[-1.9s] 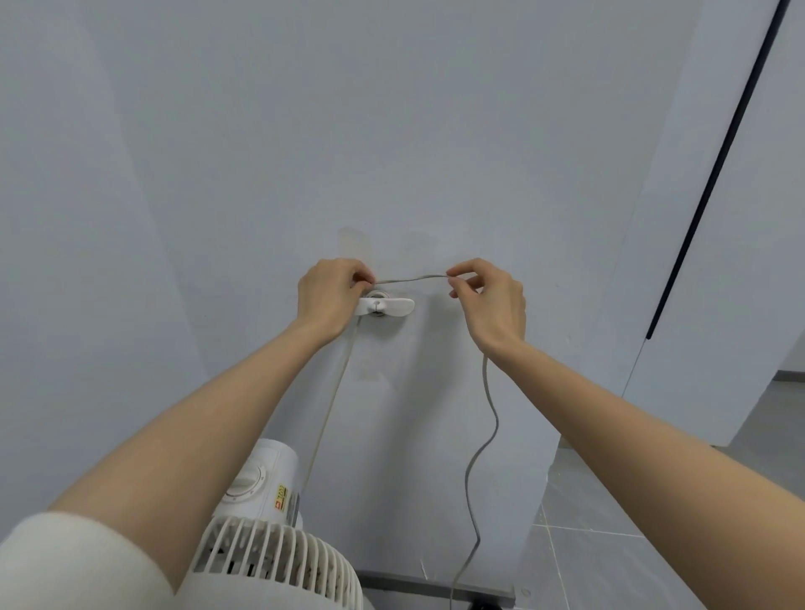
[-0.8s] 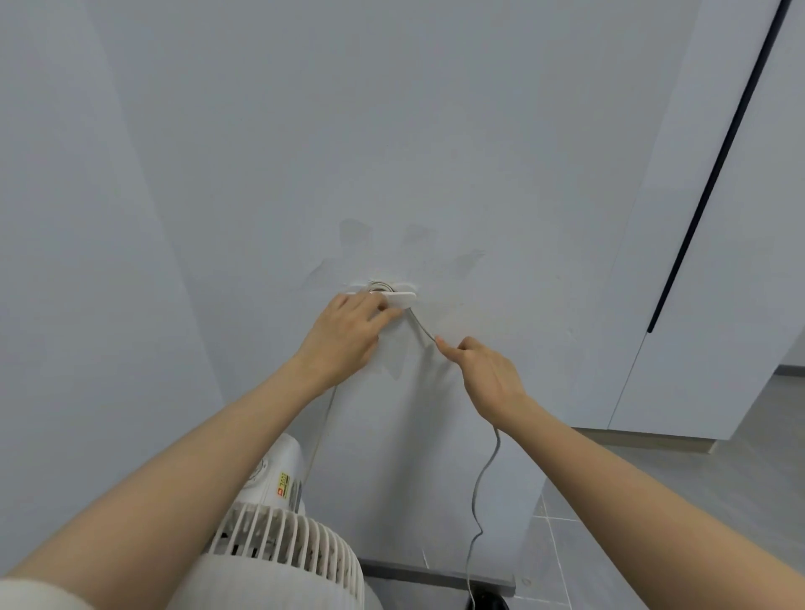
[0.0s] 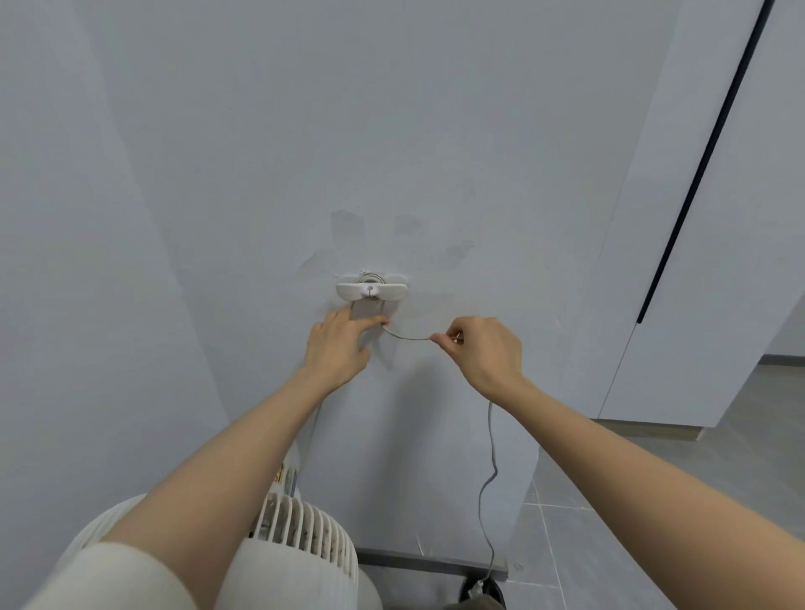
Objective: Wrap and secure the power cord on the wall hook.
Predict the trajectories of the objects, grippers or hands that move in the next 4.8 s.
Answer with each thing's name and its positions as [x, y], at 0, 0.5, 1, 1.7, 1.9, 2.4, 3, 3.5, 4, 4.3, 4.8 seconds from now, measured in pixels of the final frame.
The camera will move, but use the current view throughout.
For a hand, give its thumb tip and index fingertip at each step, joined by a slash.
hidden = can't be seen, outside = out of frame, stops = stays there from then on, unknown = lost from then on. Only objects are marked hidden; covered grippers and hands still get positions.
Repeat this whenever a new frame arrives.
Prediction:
white power cord with plug: [410, 338] [389, 327] [372, 327] [364, 288] [362, 283] [371, 256] [412, 257] [416, 277] [414, 318] [405, 320] [405, 328]
left hand: [361, 344]/[385, 314] [364, 318]/[367, 315] [346, 304]/[343, 301] [338, 296]/[335, 287] [337, 293]/[335, 285] [339, 271]/[346, 270] [357, 266]/[362, 265] [364, 280]/[370, 280] [359, 281]/[373, 272] [355, 285]/[373, 272] [369, 319]/[395, 308]
right hand: [437, 329]/[450, 341] [407, 326]/[413, 338] [393, 333]/[413, 354] [394, 282]/[384, 286] [392, 278]/[382, 283] [406, 253]/[398, 259] [464, 255]/[456, 261] [468, 285]/[465, 290] [453, 352]/[429, 327] [461, 370]/[417, 331] [464, 366]/[415, 342]

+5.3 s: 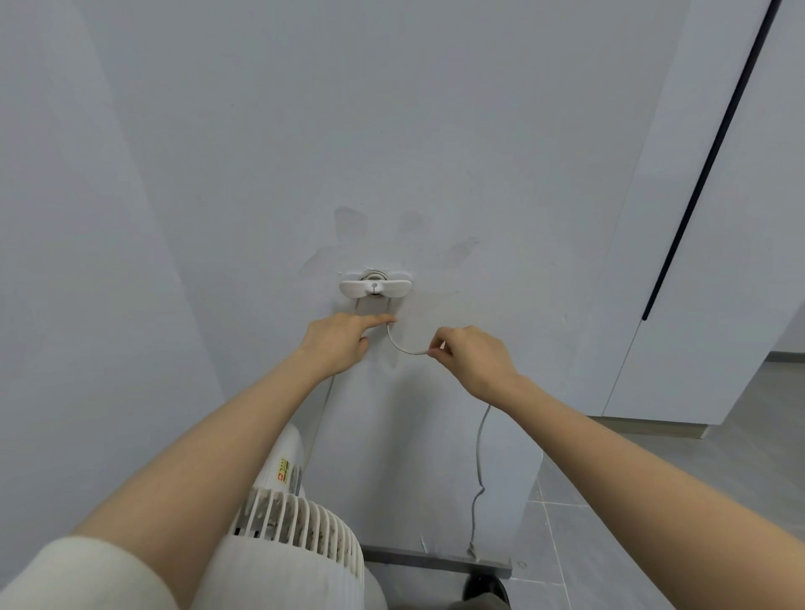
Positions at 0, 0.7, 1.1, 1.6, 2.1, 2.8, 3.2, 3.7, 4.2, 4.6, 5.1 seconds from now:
white power cord with plug: [398, 346] [377, 297] [367, 285] [365, 267] [390, 253] [409, 275] [413, 309] [406, 317] [400, 345] [401, 331] [378, 297]
left hand: [363, 332]/[394, 311] [355, 302]/[360, 303] [348, 297]/[343, 291] [335, 285]/[338, 275] [351, 263]/[358, 262] [350, 271]/[368, 271] [354, 272]/[372, 267] [368, 320]/[390, 312] [378, 327]/[391, 312] [383, 332]/[377, 324] [356, 301]/[356, 302]
right hand: [433, 344]/[435, 347] [408, 286]/[409, 297] [394, 277]/[394, 285] [398, 267]/[393, 272] [439, 253]/[428, 249] [464, 281]/[464, 287] [449, 332]/[430, 322] [462, 356]/[415, 327] [437, 357]/[423, 351] [434, 316]/[448, 322] [407, 291]/[426, 299]

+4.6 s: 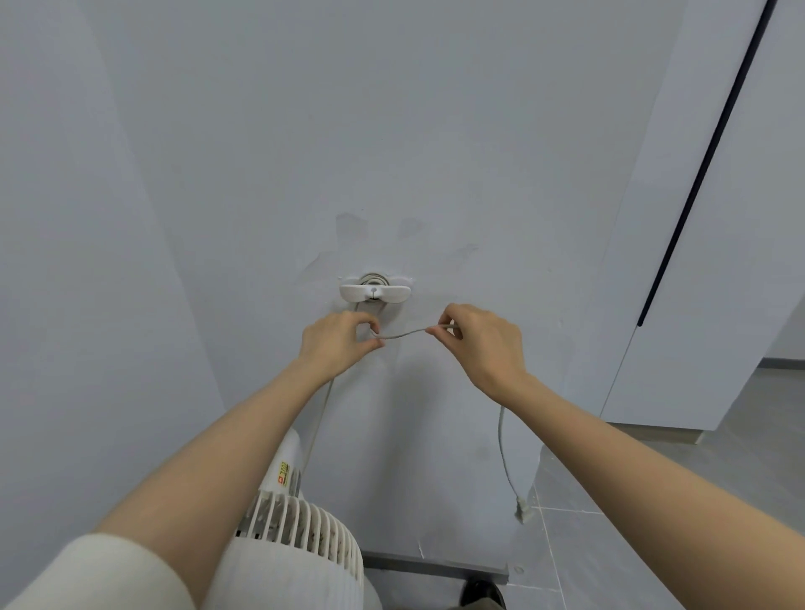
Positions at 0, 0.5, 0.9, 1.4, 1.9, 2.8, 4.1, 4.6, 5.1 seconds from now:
white power cord with plug: [400, 336] [378, 302] [368, 280] [365, 273] [369, 258] [398, 264] [403, 328] [404, 334] [395, 348]
left hand: [383, 337]/[376, 328] [356, 305]/[356, 307] [348, 299]/[340, 294] [341, 298]/[344, 286] [334, 289]/[342, 283] [356, 264]/[364, 268] [346, 342]/[383, 325] [339, 343]/[392, 313] [361, 347]/[388, 316]
right hand: [433, 321]/[447, 327] [407, 296]/[426, 305] [400, 273]/[396, 279] [395, 268]/[385, 275] [403, 254]/[398, 262] [451, 258]/[448, 257] [460, 357]/[422, 341] [453, 352]/[415, 342] [441, 341]/[449, 345]

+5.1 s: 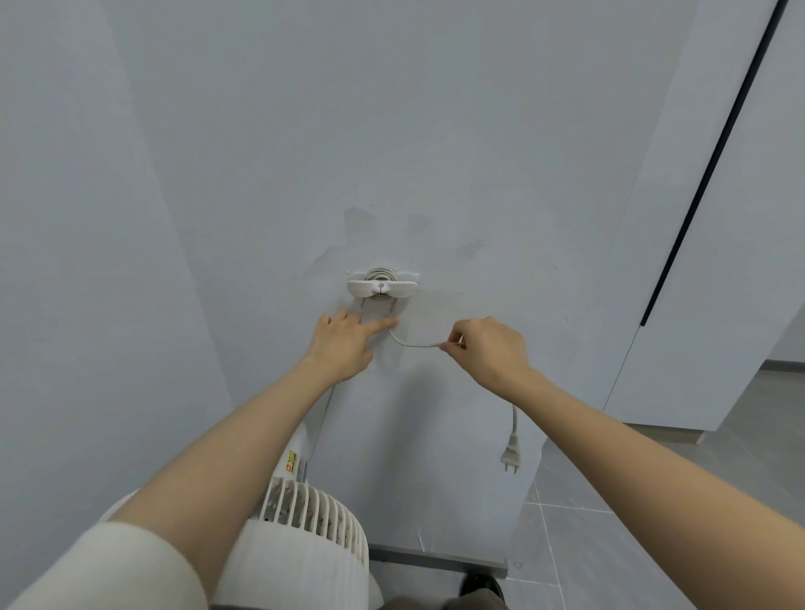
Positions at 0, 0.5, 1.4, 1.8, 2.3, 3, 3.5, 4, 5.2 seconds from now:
white power cord with plug: [401, 342] [393, 324] [380, 258] [411, 252] [421, 270] [392, 266] [390, 273] [391, 273] [398, 345]
left hand: [367, 341]/[394, 311] [373, 331]/[368, 332] [344, 269]/[351, 273] [368, 256]/[370, 256] [376, 269]/[381, 266] [359, 265]/[370, 260] [370, 271]/[378, 271] [366, 272]/[378, 265] [375, 331]/[397, 312]
right hand: [447, 336]/[454, 340] [436, 304]/[437, 308] [421, 258]/[412, 260] [465, 252]/[457, 254] [484, 275]/[478, 279] [432, 271]/[425, 272] [432, 290]/[427, 294] [428, 345]/[407, 317] [444, 362]/[421, 353]

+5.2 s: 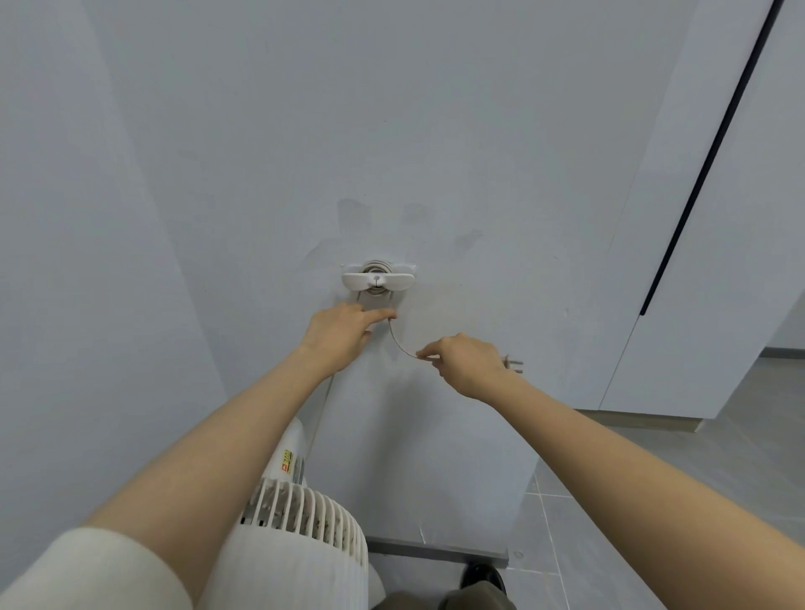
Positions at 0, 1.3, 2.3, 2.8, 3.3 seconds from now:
white power cord with plug: [395, 338] [357, 263] [400, 261] [386, 264] [384, 264]
left hand: [371, 324]/[394, 305] [338, 276]/[333, 273] [363, 260]/[371, 259] stops
right hand: [442, 356]/[419, 346] [390, 257]/[388, 266] [463, 271]/[461, 276] [427, 314]/[427, 323] [396, 321]/[392, 327]

